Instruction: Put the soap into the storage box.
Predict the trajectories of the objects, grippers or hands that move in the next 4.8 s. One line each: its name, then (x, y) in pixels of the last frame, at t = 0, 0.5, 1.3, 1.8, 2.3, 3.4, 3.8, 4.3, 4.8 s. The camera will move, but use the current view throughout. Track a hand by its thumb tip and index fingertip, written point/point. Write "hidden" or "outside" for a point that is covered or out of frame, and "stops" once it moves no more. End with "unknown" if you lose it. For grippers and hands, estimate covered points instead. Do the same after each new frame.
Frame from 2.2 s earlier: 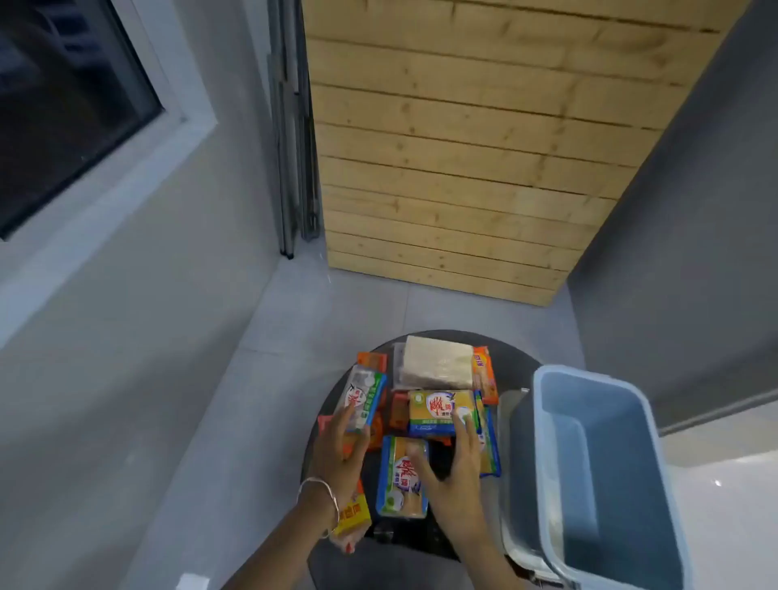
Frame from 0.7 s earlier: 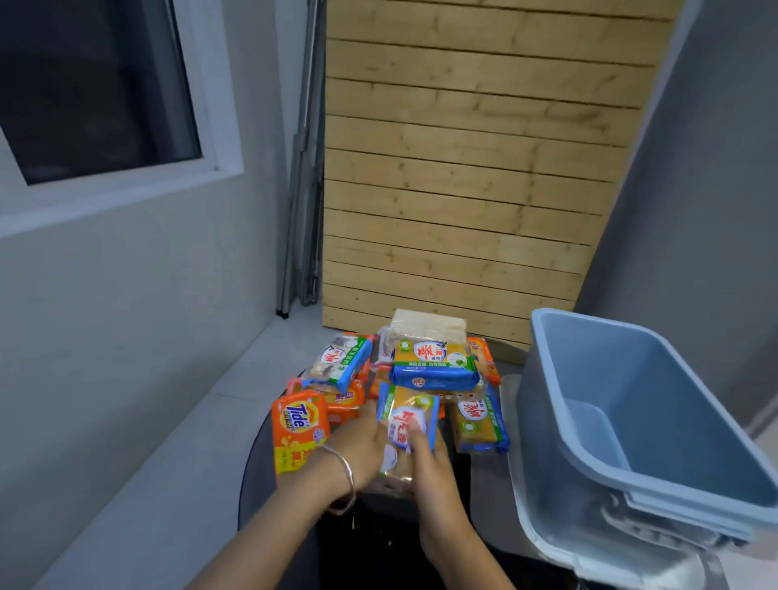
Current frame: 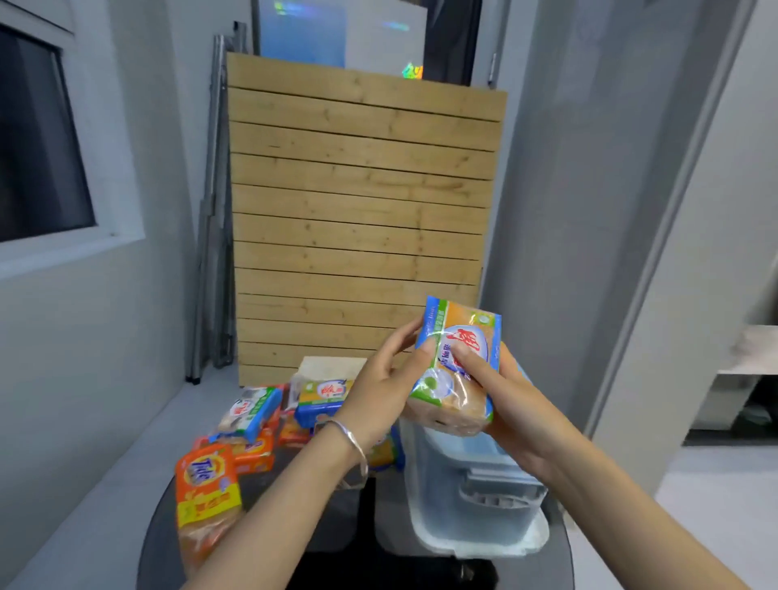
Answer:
thick yellow soap pack with blue-green wrapper: (456, 362) (453, 384) (438, 423) stops
orange Tide soap pack: (208, 499) (208, 499) (208, 499) (208, 499) (200, 503) (472, 353) (478, 382) (478, 390) (477, 407)
left hand: (437, 344)/(440, 323) (421, 364)/(430, 366) (412, 371)/(412, 359) (264, 372)/(274, 361) (179, 491)/(200, 491) (459, 347)/(458, 331) (471, 379)/(461, 368) (469, 390)/(459, 383) (454, 403)/(450, 402)
right hand: (454, 348)/(446, 326) (449, 364)/(438, 380) (433, 388)/(428, 407) (345, 381)/(343, 357) (209, 479)/(201, 487) (482, 334)/(455, 341) (477, 388)/(472, 370) (478, 396)/(469, 378) (474, 407)/(466, 401)

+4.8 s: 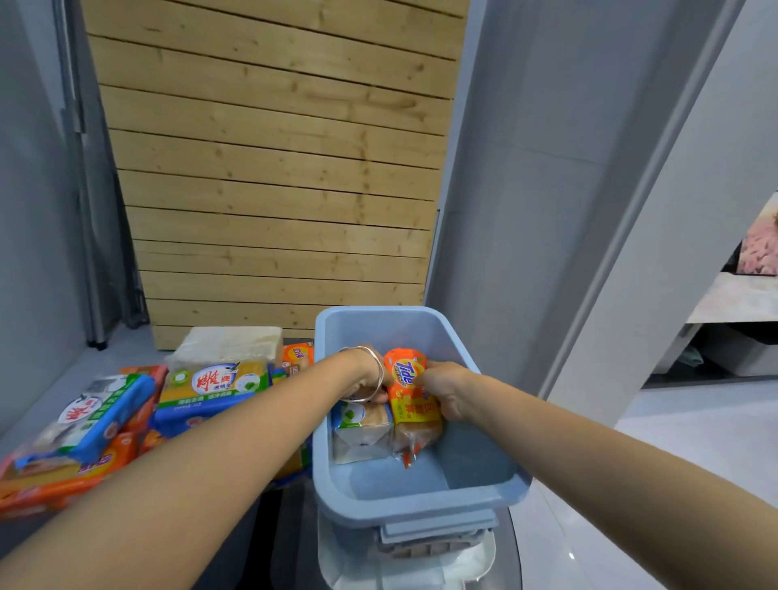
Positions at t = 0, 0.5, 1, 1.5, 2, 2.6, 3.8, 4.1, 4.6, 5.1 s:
orange Tide soap pack: (412, 399) (403, 439) stops
yellow soap bar with blue-green wrapper: (212, 392) (212, 392) (212, 395) (205, 306) (374, 385) (367, 473) (360, 472) (360, 472) (360, 472) hidden
yellow soap bar with blue-green wrapper: (236, 417) (236, 417) (236, 417) (236, 417) (236, 417) (236, 417) (243, 405) (257, 371) (343, 330) (366, 447)
left hand: (390, 385)/(386, 381) (262, 339)/(259, 310) (205, 429)/(204, 366) (229, 348)/(177, 316) (329, 348)/(322, 317) (335, 372)/(323, 331) (249, 426)/(230, 386) (264, 394)/(229, 351) (374, 360)/(319, 313) (336, 374)/(341, 354)
right hand: (414, 389)/(406, 379) (333, 342)/(337, 311) (209, 384)/(241, 377) (235, 306)/(241, 311) (390, 353)/(389, 342) (375, 454)/(372, 465) (371, 369)/(356, 382) (363, 346)/(352, 357) (364, 308)/(356, 316) (358, 418)/(354, 415)

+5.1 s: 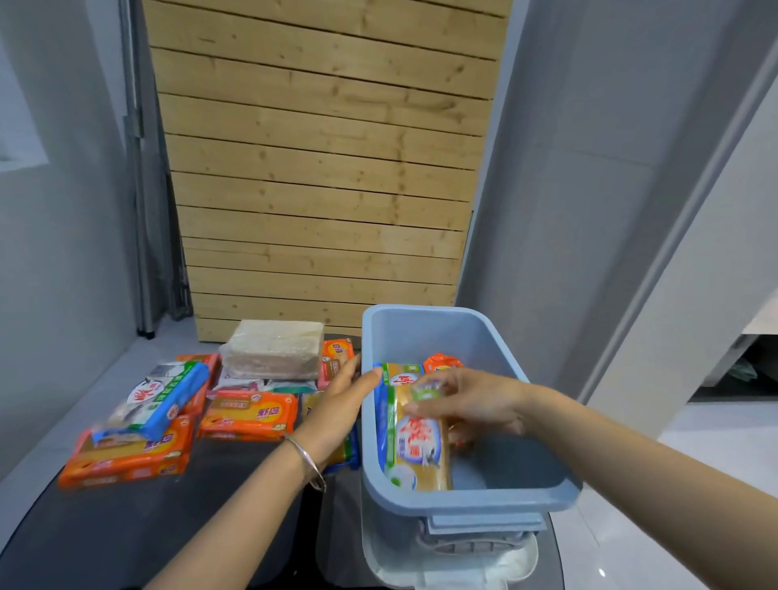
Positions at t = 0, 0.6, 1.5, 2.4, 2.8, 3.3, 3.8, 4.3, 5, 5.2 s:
yellow soap bar with blue-green wrapper: (415, 440) (408, 537) stops
white soap bar with blue-green wrapper: (154, 399) (154, 399) (154, 399) (154, 388) (293, 332) (487, 505) (478, 551) (472, 556) (474, 563) (474, 563)
left hand: (383, 369)/(387, 350) (380, 369)/(389, 357) (335, 416)/(349, 396) (165, 407)/(135, 387) (308, 395)/(268, 314) (390, 420)/(390, 366) (379, 415)/(394, 368) (377, 412)/(395, 370) (336, 458)/(333, 396) (331, 471)/(333, 395)
right hand: (404, 412)/(398, 409) (453, 358)/(455, 337) (465, 416)/(491, 357) (218, 370)/(250, 338) (327, 288)/(324, 304) (469, 446)/(470, 438) (467, 511)/(460, 497) (413, 438)/(445, 521) (356, 353)/(356, 335) (353, 361)/(355, 334)

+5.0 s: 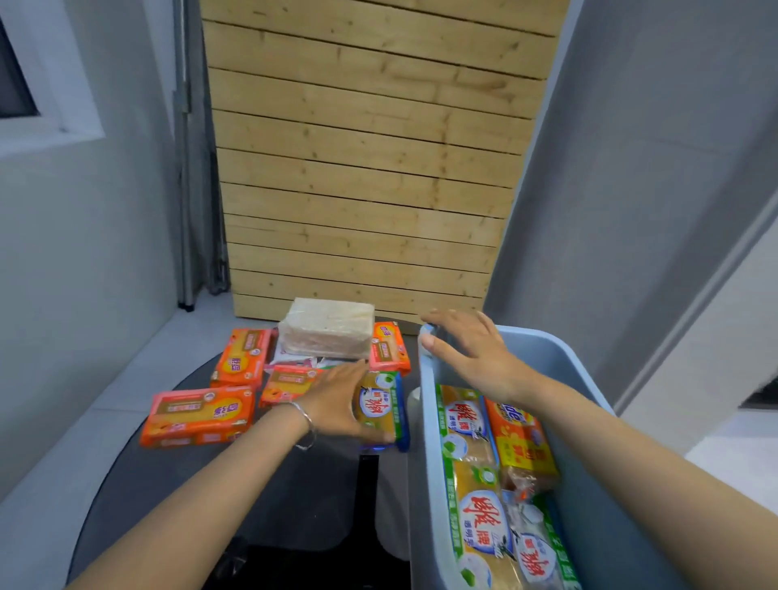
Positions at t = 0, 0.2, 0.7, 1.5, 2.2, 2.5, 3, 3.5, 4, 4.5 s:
yellow soap bar with blue-green wrapper: (381, 409) (381, 407) (367, 331) (552, 452) (537, 530) (539, 520) stops
large cream soap block in clear wrap: (327, 327) (327, 327) (327, 327) (327, 327) (327, 327) (327, 327) (342, 329) (334, 327) (361, 284) (529, 351)
left hand: (395, 438)/(387, 378) (389, 449)/(384, 377) (388, 386)/(364, 297) (543, 413)/(530, 389) (531, 500)/(518, 478) (482, 360)/(487, 344) (347, 339)/(343, 310) (345, 346)/(337, 292) (376, 307)/(360, 247) (559, 380)/(527, 313)
right hand: (423, 337)/(418, 319) (421, 344)/(417, 317) (431, 321)/(423, 305) (609, 325)/(602, 329) (541, 383)/(534, 381) (524, 417)/(522, 382) (490, 391)/(486, 335) (425, 338)/(413, 312) (472, 288)/(477, 258) (595, 299)/(588, 292)

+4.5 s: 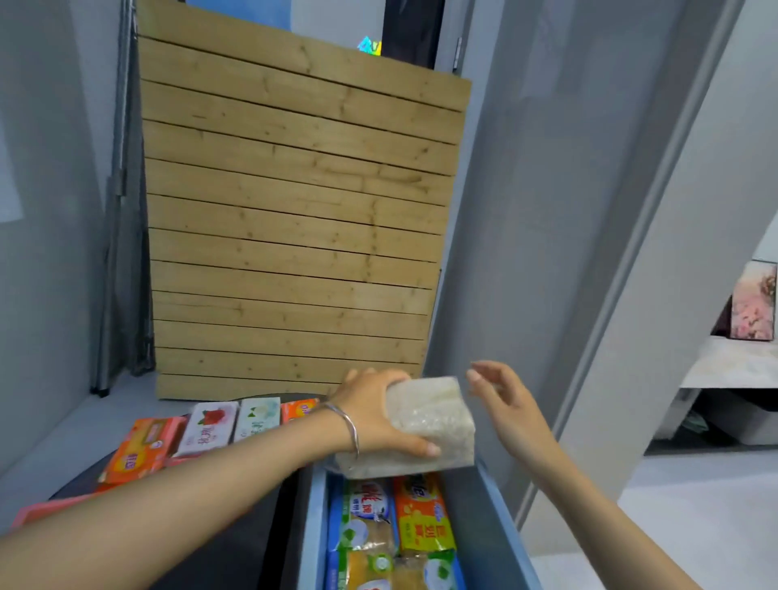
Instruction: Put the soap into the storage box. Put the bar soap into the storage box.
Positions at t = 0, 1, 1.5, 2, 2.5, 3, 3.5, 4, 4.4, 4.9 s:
large cream soap block in clear wrap: (413, 426) (365, 463) stops
orange wrapped soap bar: (55, 511) (55, 511) (40, 536) (66, 528) (59, 561) (242, 470) (259, 472) (352, 451) (434, 512) (436, 556)
orange wrapped soap bar: (205, 489) (205, 489) (185, 490) (211, 507) (205, 488) (390, 503) (365, 575) (366, 562) stops
left hand: (437, 453)/(418, 388) (344, 441)/(334, 375) (82, 541)/(91, 499) (101, 561)/(84, 503) (115, 519)/(82, 533) (243, 434)/(252, 459) (261, 431)/(269, 456) (352, 426)/(354, 456) (424, 478)/(414, 510) (355, 501)/(341, 437)
right hand: (470, 372)/(466, 366) (405, 477)/(412, 392) (183, 495)/(212, 446) (158, 526)/(210, 463) (182, 470)/(224, 452) (380, 466)/(390, 483) outside/(355, 517) (414, 485)/(416, 383) outside/(399, 448) outside/(389, 504)

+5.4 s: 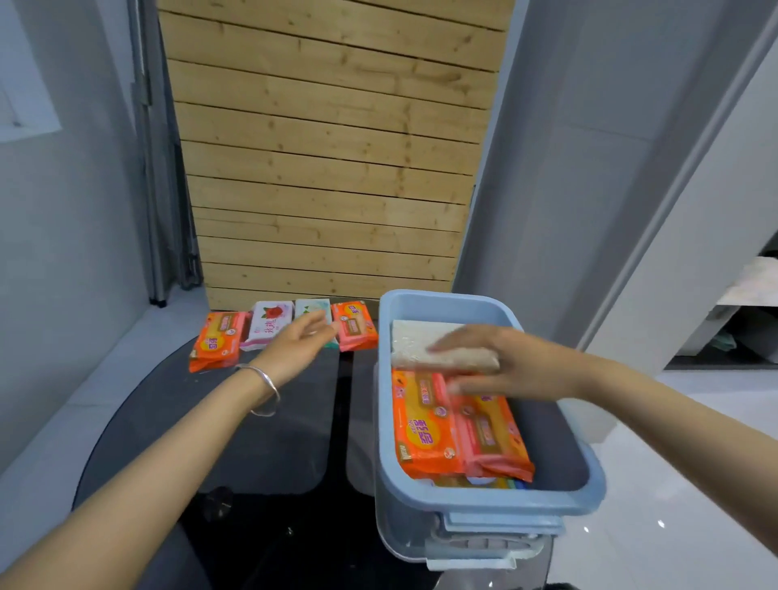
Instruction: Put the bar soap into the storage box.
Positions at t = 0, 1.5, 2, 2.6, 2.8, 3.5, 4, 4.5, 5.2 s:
orange wrapped soap bar: (219, 339) (231, 342) (210, 351) (312, 316) (338, 312) (493, 384) (487, 413) (493, 408) (493, 401)
orange wrapped soap bar: (354, 325) (352, 330) (331, 319) (447, 318) (439, 395) (420, 421) (420, 421) (422, 411) (433, 408)
left hand: (340, 324)/(330, 310) (264, 350)/(229, 310) (236, 351)/(192, 320) (316, 260)/(308, 290) (342, 256)/(337, 274) (501, 326)/(472, 328) (485, 386)/(466, 355) (444, 419)/(437, 347) (297, 309)/(264, 315)
right hand: (446, 392)/(424, 353) (332, 343)/(350, 333) (325, 304)/(336, 303) (444, 277)/(435, 283) (433, 357)/(431, 362) (520, 329)/(511, 328) (492, 416)/(478, 349) (484, 418)/(465, 337) (382, 297)/(384, 278)

